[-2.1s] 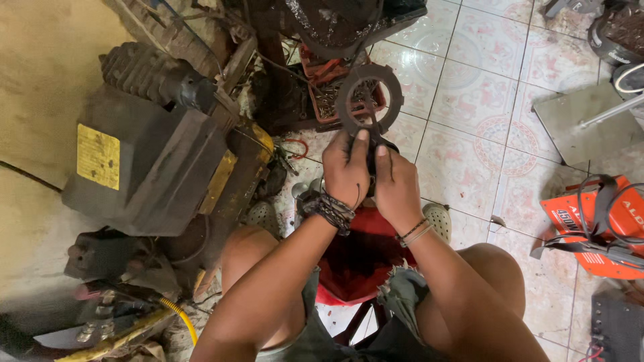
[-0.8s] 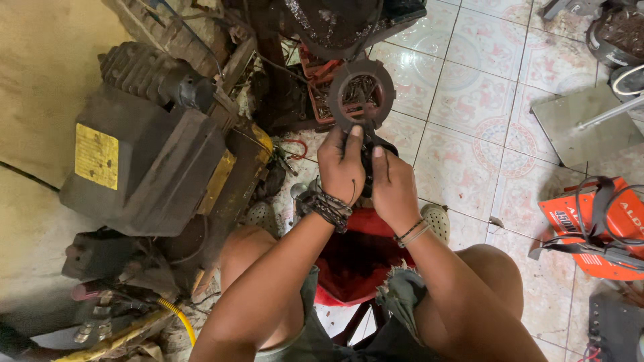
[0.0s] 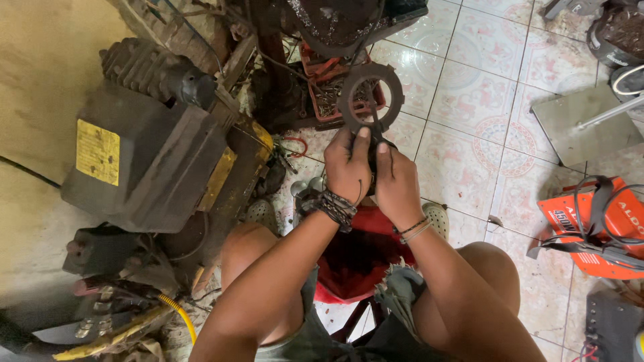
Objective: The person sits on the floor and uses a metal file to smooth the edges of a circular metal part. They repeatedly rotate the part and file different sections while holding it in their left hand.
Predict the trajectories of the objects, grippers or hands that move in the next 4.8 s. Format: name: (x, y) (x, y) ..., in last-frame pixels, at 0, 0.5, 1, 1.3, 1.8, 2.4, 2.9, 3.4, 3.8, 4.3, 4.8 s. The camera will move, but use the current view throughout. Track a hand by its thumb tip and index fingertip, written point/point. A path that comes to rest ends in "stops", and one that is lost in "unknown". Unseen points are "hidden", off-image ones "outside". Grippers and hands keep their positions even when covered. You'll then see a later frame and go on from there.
notched circular metal ring (clutch plate): (371, 99) (373, 99) (367, 97) (366, 95) (370, 100) (365, 97) (364, 95) (366, 98) (316, 67) (371, 86) (342, 78)
thin flat metal file: (378, 133) (380, 132) (376, 135) (375, 135) (376, 133) (374, 137) (373, 136) (375, 135) (360, 150) (383, 134) (376, 138)
left hand: (359, 128)/(369, 129) (361, 127)/(371, 126) (355, 126)/(366, 130) (355, 125)/(367, 130) (361, 127)/(370, 138) (355, 125)/(365, 134) (352, 124)/(365, 131) (356, 126)/(365, 137) (311, 100)/(326, 102) (348, 113)/(354, 113) (332, 110)/(345, 108)
right hand: (388, 143)/(371, 171) (389, 140)/(375, 168) (387, 143)/(371, 173) (386, 144)/(370, 173) (387, 140)/(371, 170) (385, 143)/(371, 172) (386, 144)/(371, 172) (387, 142)/(373, 174) (369, 160)/(365, 188) (394, 144)/(375, 171) (387, 147)/(369, 176)

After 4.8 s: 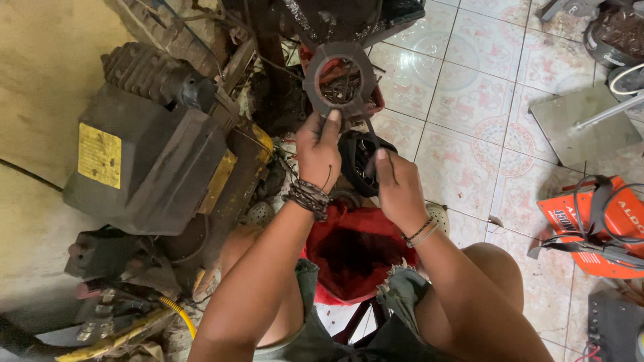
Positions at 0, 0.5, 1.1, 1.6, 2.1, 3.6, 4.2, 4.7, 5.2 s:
notched circular metal ring (clutch plate): (340, 80) (328, 79) (337, 83) (334, 83) (356, 84) (356, 94) (367, 100) (319, 76) (351, 80)
thin flat metal file: (374, 139) (362, 145) (364, 146) (362, 146) (388, 134) (370, 140) (374, 136) (357, 151) (386, 131)
left hand: (331, 112)/(344, 110) (325, 108)/(337, 108) (330, 113)/(339, 107) (333, 111)/(339, 123) (341, 110)/(347, 110) (345, 123)/(356, 124) (356, 126)/(366, 136) (319, 106)/(324, 106) (335, 108)/(338, 117)
right hand: (385, 148)/(368, 177) (374, 157)/(363, 184) (375, 158)/(365, 183) (373, 158)/(368, 183) (399, 144)/(375, 166) (381, 150)/(370, 182) (384, 148)/(373, 179) (365, 162)/(364, 193) (396, 143)/(372, 165)

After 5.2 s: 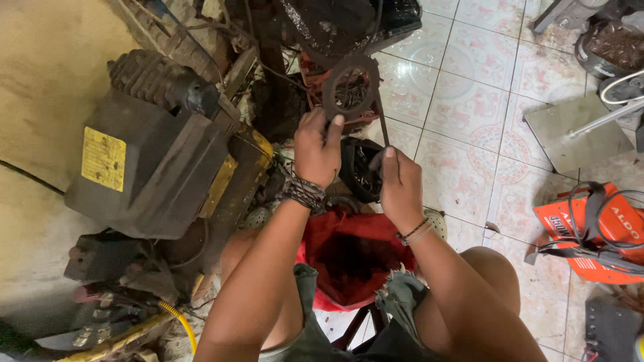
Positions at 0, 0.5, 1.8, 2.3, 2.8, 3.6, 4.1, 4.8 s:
notched circular metal ring (clutch plate): (351, 87) (356, 91) (362, 100) (382, 111) (367, 108) (365, 106) (367, 106) (370, 109)
thin flat metal file: (385, 137) (373, 139) (377, 140) (415, 149) (388, 141) (377, 142) stops
left hand: (335, 114)/(338, 123) (338, 119)/(349, 127) (353, 119)/(362, 141) (365, 131)/(374, 143) (366, 134)/(370, 139) (361, 131)/(365, 132) (364, 133)/(366, 133) (369, 137)/(369, 132)
right hand: (395, 148)/(371, 169) (384, 150)/(366, 175) (389, 153)/(370, 173) (401, 136)/(394, 133) (398, 152)/(374, 164) (390, 151)/(374, 182) (386, 151)/(373, 181) (390, 148)/(371, 175)

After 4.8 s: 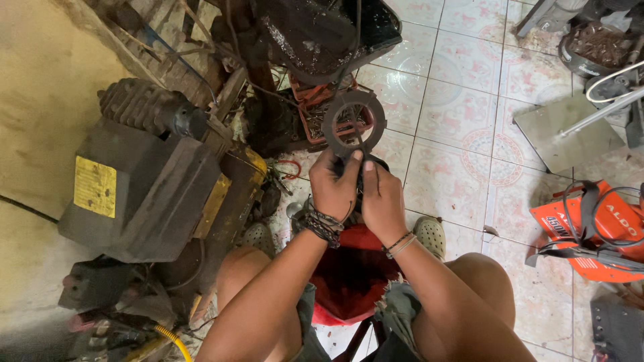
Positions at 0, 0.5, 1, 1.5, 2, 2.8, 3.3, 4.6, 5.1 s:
notched circular metal ring (clutch plate): (354, 124) (350, 121) (352, 123) (343, 118) (341, 115) (347, 116) (346, 115) (346, 118) (349, 120)
left hand: (355, 151)/(355, 146) (351, 149)/(352, 145) (352, 150)/(352, 145) (339, 147)/(347, 142) (335, 142)/(348, 143) (337, 145)/(349, 150) stops

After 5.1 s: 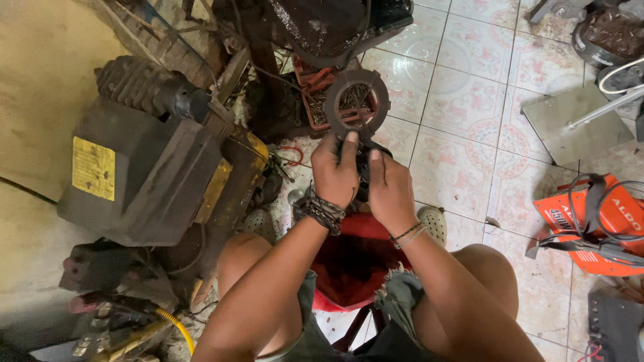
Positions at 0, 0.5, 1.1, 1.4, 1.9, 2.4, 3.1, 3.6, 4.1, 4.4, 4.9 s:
notched circular metal ring (clutch plate): (357, 105) (364, 110) (318, 86) (306, 79) (357, 95) (342, 95) (351, 101) (347, 102) (355, 105) (356, 105) (305, 81)
thin flat metal file: (369, 143) (373, 139) (357, 152) (368, 145) (379, 138) (366, 145) (367, 143) (363, 146) (367, 143) (368, 143) (348, 158)
left hand: (346, 132)/(355, 139) (355, 134)/(361, 139) (316, 119)/(322, 117) (302, 111)/(314, 111) (340, 116)/(349, 114) (331, 125)/(344, 137) (341, 126)/(352, 137) (339, 129)/(351, 138) (344, 132)/(354, 136) (346, 132)/(355, 137) (305, 117)/(316, 119)
right hand: (378, 151)/(369, 176) (381, 147)/(369, 175) (368, 163)/(362, 191) (382, 157)/(362, 181) (388, 146)/(363, 154) (378, 156)/(361, 177) (378, 152)/(364, 180) (374, 153)/(364, 179) (375, 149)/(366, 177) (375, 151)/(364, 176) (359, 170)/(355, 193)

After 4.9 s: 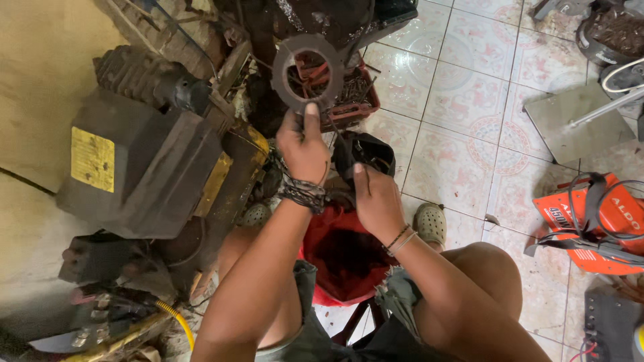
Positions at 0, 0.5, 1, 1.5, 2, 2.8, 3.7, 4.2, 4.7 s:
notched circular metal ring (clutch plate): (308, 73) (352, 85) (346, 85) (330, 83) (341, 88) (330, 79) (352, 93) (359, 97) (334, 79)
thin flat metal file: (350, 153) (388, 135) (374, 136) (358, 145) (363, 145) (371, 138) (369, 140) (372, 140) (361, 143)
left hand: (307, 111)/(318, 113) (340, 111)/(346, 112) (341, 116)/(348, 124) (323, 115)/(334, 111) (334, 120)/(341, 128) (323, 110)/(332, 103) (345, 119)/(355, 130) (350, 126)/(357, 137) (329, 113)/(340, 116)
right hand: (361, 165)/(356, 189) (399, 145)/(370, 149) (387, 148)/(361, 159) (372, 156)/(361, 187) (376, 156)/(363, 185) (381, 152)/(359, 160) (382, 150)/(367, 181) (384, 148)/(372, 180) (373, 154)/(364, 185)

